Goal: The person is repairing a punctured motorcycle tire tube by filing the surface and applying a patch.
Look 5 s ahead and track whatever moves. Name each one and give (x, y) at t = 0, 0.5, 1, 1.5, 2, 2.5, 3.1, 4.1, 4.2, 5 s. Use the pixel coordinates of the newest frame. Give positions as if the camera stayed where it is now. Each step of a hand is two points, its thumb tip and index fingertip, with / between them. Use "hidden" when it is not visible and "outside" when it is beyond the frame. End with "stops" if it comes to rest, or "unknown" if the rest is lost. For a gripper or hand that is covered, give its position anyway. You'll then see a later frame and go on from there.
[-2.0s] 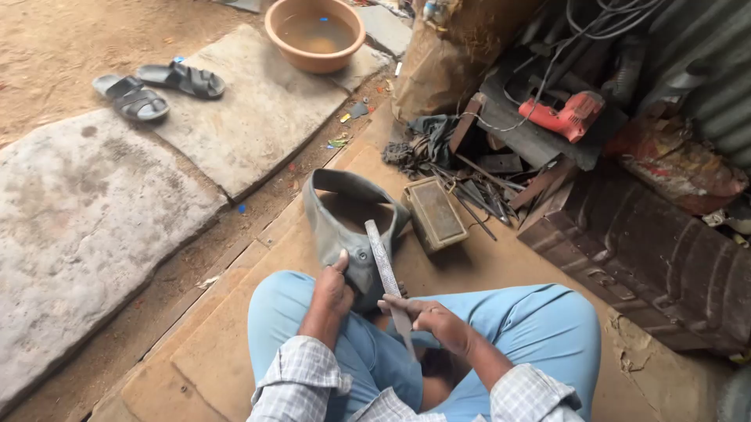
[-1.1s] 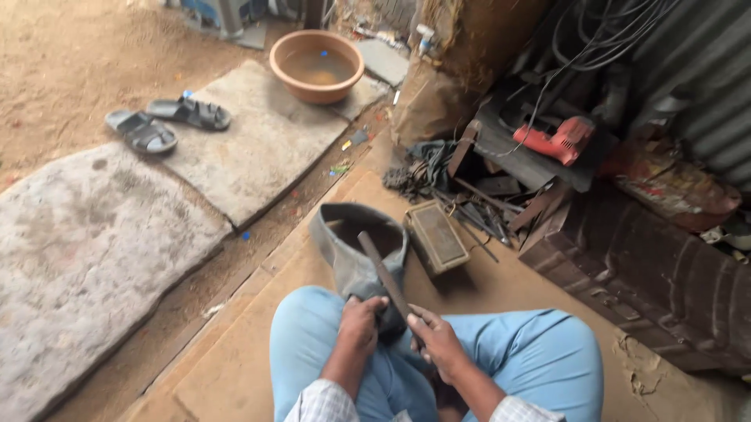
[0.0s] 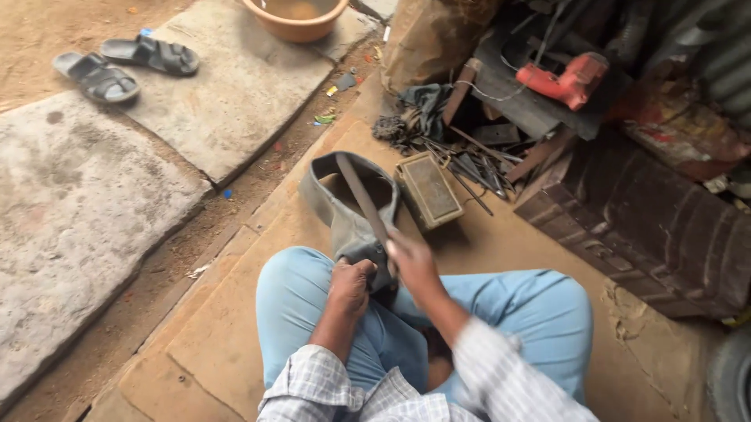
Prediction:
long flat metal file: (366, 205) (374, 201) (369, 189) (380, 191) (375, 194) (373, 190) (380, 216) (387, 224) (401, 277) (381, 191)
left hand: (374, 265)/(371, 251) (374, 262)/(369, 250) (372, 259)/(374, 251) (377, 260)/(376, 245) (374, 261)/(374, 246) (372, 257)/(371, 244) (368, 256)/(361, 236) (369, 257)/(367, 240) (371, 256)/(369, 244) (376, 257)/(374, 243)
right hand: (391, 246)/(383, 232) (397, 243)/(391, 227) (393, 232)/(389, 217) (396, 238)/(394, 222) (395, 239)/(393, 222) (388, 239)/(387, 223) (413, 265)/(407, 247) (417, 270)/(411, 252) (423, 303)/(416, 285) (397, 234)/(393, 218)

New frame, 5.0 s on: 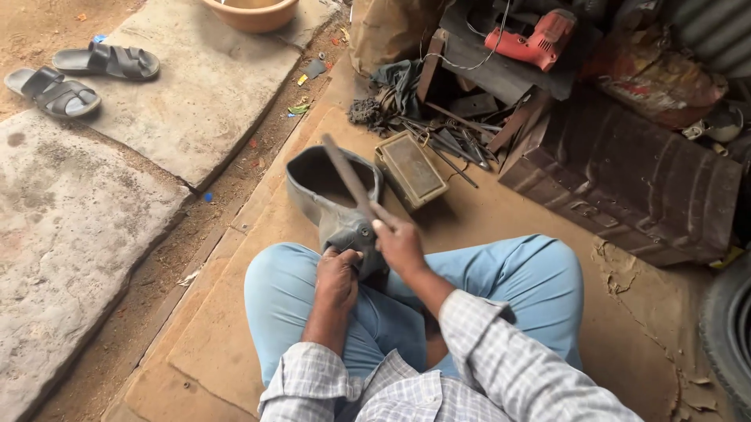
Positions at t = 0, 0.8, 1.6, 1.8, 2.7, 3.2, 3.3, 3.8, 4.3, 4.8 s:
long flat metal file: (354, 186) (385, 264) (360, 206) (383, 258) (375, 234) (374, 232) (390, 266) (392, 264) stops
right hand: (377, 229)/(371, 213) (414, 301)/(407, 280) (388, 245)/(382, 226) (406, 290)/(400, 272) (411, 277)/(406, 258) (413, 274)/(405, 258) (414, 294)/(406, 277) stops

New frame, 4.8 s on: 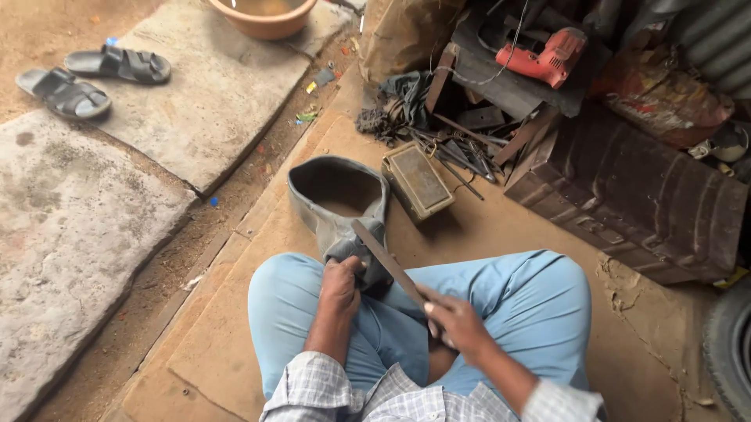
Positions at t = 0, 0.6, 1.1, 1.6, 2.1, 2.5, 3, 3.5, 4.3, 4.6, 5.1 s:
long flat metal file: (393, 270) (392, 272) (392, 272) (391, 278) (387, 273) (363, 227) (362, 215) (367, 212) (374, 244) (377, 230) (370, 221)
left hand: (361, 263)/(359, 247) (365, 260)/(362, 254) (362, 261)/(357, 248) (360, 261)/(359, 252) (355, 257)/(349, 248) (347, 256)/(345, 248) (350, 259)/(348, 249) (357, 263)/(355, 250) stops
right hand: (423, 303)/(413, 286) (422, 312)/(414, 293) (422, 312)/(412, 292) (424, 311)/(415, 293) (423, 309)/(413, 291) (396, 266)/(388, 245) (389, 253)/(384, 233) (388, 243)/(385, 222) (404, 286)/(397, 265) (410, 271)/(403, 250) (404, 261)/(397, 240)

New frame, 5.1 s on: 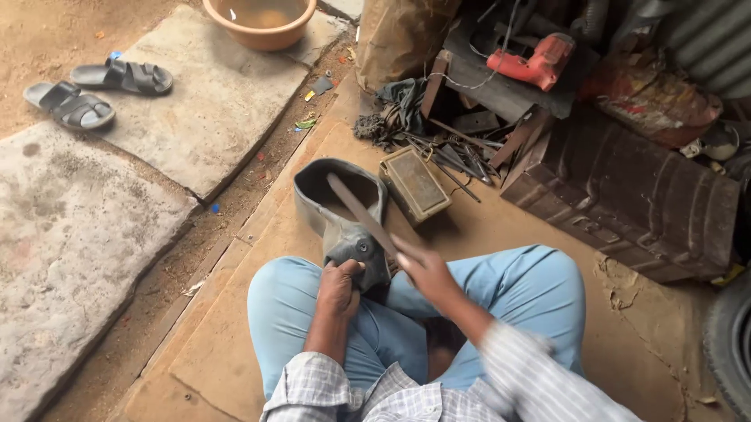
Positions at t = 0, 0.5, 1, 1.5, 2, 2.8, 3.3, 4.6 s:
long flat metal file: (367, 222) (362, 207) (364, 204) (361, 204) (357, 200) (384, 267) (386, 271) (350, 202)
right hand: (401, 260)/(394, 240) (392, 244)/(387, 225) (391, 243)/(384, 225) (383, 244)/(378, 227) (378, 236)/(375, 218) (411, 308)/(404, 289) (410, 309)/(402, 290) (370, 240)/(367, 221)

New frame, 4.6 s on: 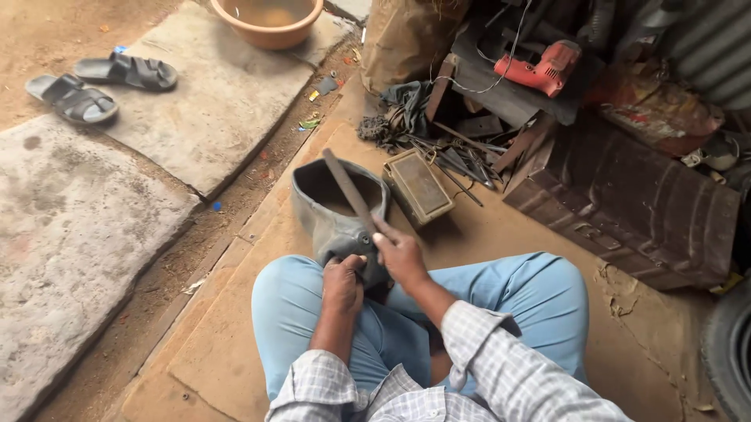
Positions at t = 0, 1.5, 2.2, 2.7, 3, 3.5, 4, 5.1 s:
long flat metal file: (356, 200) (352, 222) (361, 208) (361, 199) (371, 251) (379, 269) (387, 276) (371, 234)
right hand: (376, 239)/(372, 220) (379, 262)/(374, 244) (382, 242)/(378, 223) (378, 233)/(376, 215) (398, 294)/(394, 273) (404, 307)/(398, 284) (412, 311)/(406, 292) (399, 275)/(394, 260)

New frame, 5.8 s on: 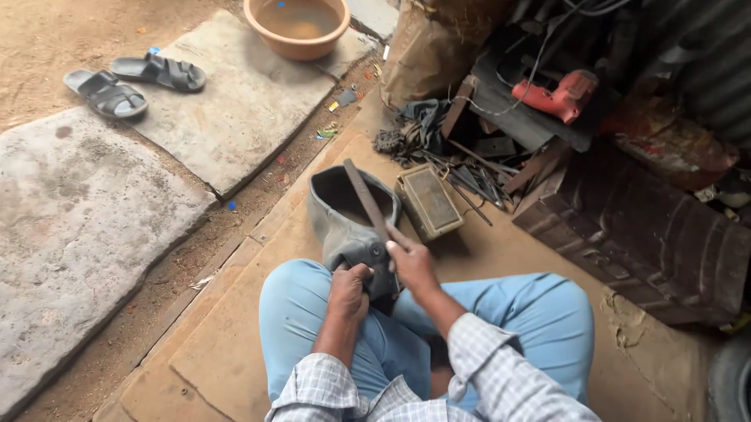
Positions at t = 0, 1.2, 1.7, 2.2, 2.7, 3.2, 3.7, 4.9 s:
long flat metal file: (372, 210) (388, 258) (382, 245) (381, 230) (378, 223) (378, 220) (378, 216) (399, 275)
right hand: (392, 248)/(389, 231) (416, 292)/(411, 272) (409, 284)/(405, 265) (408, 275)/(402, 257) (405, 265)/(400, 247) (402, 258)/(399, 240) (400, 257)/(397, 238) (422, 306)/(418, 284)

